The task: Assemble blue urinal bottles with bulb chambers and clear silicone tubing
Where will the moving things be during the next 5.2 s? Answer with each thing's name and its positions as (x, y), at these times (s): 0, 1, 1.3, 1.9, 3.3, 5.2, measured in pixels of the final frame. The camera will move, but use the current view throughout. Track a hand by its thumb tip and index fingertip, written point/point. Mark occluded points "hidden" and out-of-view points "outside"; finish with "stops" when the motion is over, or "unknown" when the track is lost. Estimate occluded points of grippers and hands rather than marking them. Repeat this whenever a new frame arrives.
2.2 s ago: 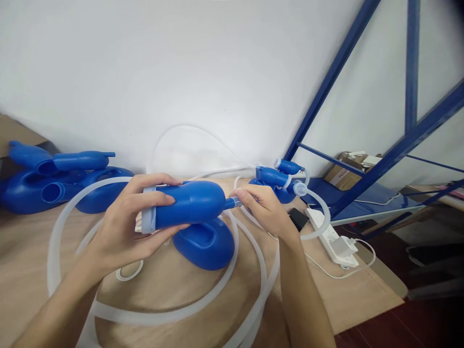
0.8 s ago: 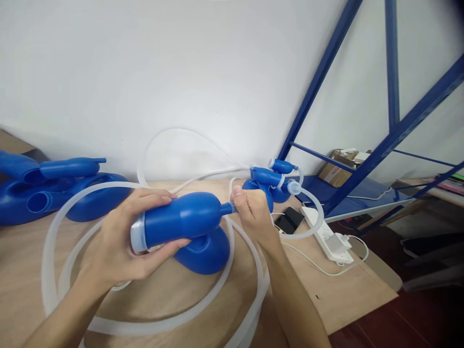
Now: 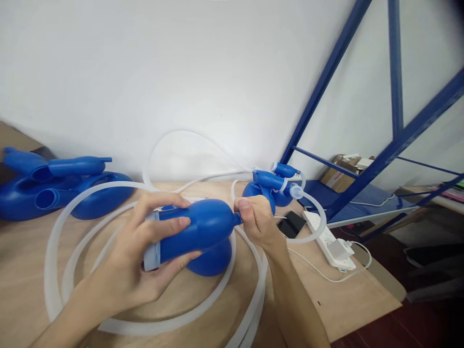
blue bulb chamber: (194, 228) (169, 202) (174, 205) (188, 208) stops
blue urinal bottle: (210, 258) (210, 258) (210, 258) (210, 258) (200, 251) (199, 248)
left hand: (192, 242)/(189, 226) (170, 213)/(154, 189) (174, 215)/(159, 191) (186, 220)/(170, 199) (196, 219)/(180, 204) (181, 230)/(181, 209)
right hand: (241, 200)/(246, 224) (229, 201)/(227, 189) (225, 209)/(227, 191) (225, 212)/(236, 198) (204, 243)/(214, 235) (188, 280)/(184, 264)

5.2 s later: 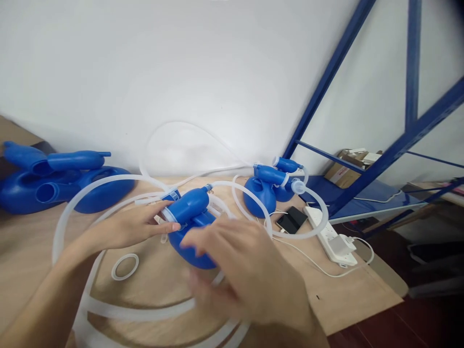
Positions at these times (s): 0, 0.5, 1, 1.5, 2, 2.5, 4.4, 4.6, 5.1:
blue bulb chamber: (188, 205) (264, 188) (416, 155) (267, 156) (230, 161) (214, 162) (211, 164) stops
blue urinal bottle: (194, 244) (198, 243) (310, 195) (249, 195) (225, 187) (218, 185) (214, 188) stops
clear silicone tube: (174, 122) (174, 122) (137, 116) (177, 161) (185, 147) (174, 147) (167, 147) stops
blue urinal bottle: (103, 190) (103, 190) (103, 190) (103, 190) (103, 190) (103, 190) hidden (118, 247) (197, 264)
right hand: (181, 276)/(179, 259) (193, 229)/(200, 221) (333, 182)/(344, 189) (251, 172)/(261, 185) (225, 170)/(231, 177) (215, 170)/(221, 175) (204, 229)/(183, 185) (184, 264)/(171, 200) (200, 255)/(207, 237)

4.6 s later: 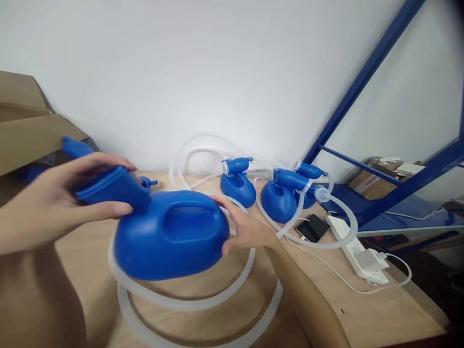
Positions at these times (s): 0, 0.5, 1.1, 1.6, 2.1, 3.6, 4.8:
blue urinal bottle: (171, 235) (225, 261) (216, 245) (218, 245) (218, 244) stops
white gasket ring: (165, 220) (165, 220) (166, 213) (167, 210) (168, 205) (179, 213) (179, 213)
white gasket ring: (167, 224) (167, 224) (167, 224) (165, 228) (165, 207) (173, 321) (173, 321)
right hand: (224, 257)/(204, 197) (226, 251)/(232, 235) (218, 240)/(221, 231) (219, 240)/(223, 234) (220, 242)/(221, 233) (223, 239)/(221, 228) (224, 238)/(223, 232)

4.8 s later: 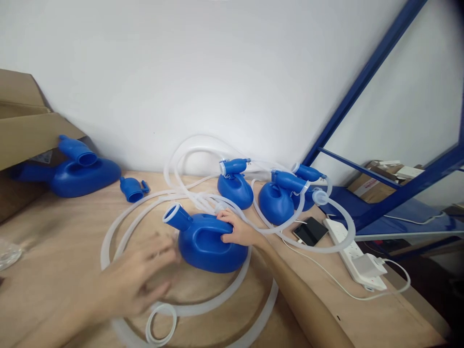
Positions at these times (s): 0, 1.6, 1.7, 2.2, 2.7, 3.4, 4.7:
blue bulb chamber: (132, 189) (135, 169) (155, 167) (230, 201) (236, 197) (226, 210) hidden
white gasket ring: (161, 325) (139, 176) (149, 186) (181, 164) (209, 187) (206, 211) hidden
left hand: (169, 270)/(179, 262) (144, 174)/(135, 176) (150, 182)/(147, 182) (190, 167)/(186, 176) (212, 201)/(207, 203) (227, 215)/(230, 190) unknown
right hand: (219, 240)/(218, 233) (217, 229)/(210, 211) (210, 224)/(210, 188) (226, 219)/(224, 184) (241, 194)/(233, 185) (228, 193)/(220, 195) (222, 216)/(220, 208)

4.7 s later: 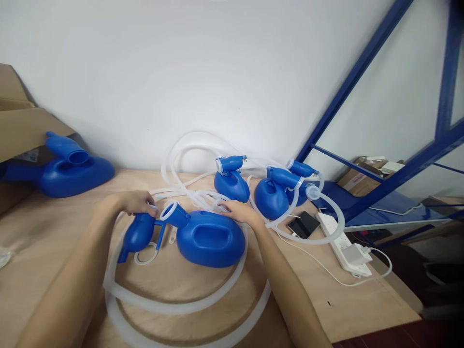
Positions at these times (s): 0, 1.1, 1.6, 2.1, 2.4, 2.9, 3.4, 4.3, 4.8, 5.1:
clear silicone tube: (174, 308) (184, 312) (179, 312) (182, 310) (183, 309) (180, 313) (177, 313) (170, 313) (166, 322) (156, 329)
right hand: (220, 212)/(217, 205) (237, 179)/(226, 168) (239, 178)/(234, 172) (219, 209)/(221, 202) (210, 211)/(209, 215) (228, 196)/(221, 191) (223, 196)/(217, 190) (204, 196)/(204, 181) (194, 201)/(185, 190) (188, 223)/(186, 194)

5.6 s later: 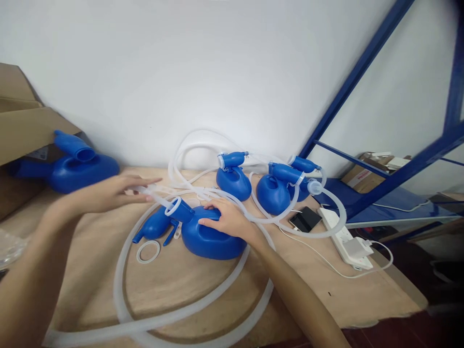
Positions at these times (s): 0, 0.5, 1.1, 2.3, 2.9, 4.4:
clear silicone tube: (149, 324) (102, 243) (105, 241) (100, 230) (102, 230) (104, 231)
left hand: (155, 196)/(161, 178) (190, 213)/(186, 190) (190, 212)/(191, 193) (193, 203)/(186, 204) stops
right hand: (199, 221)/(203, 209) (198, 224)/(203, 210) (198, 222)/(202, 211) (192, 210)/(192, 207) (193, 205)/(191, 206) (192, 209)/(190, 205)

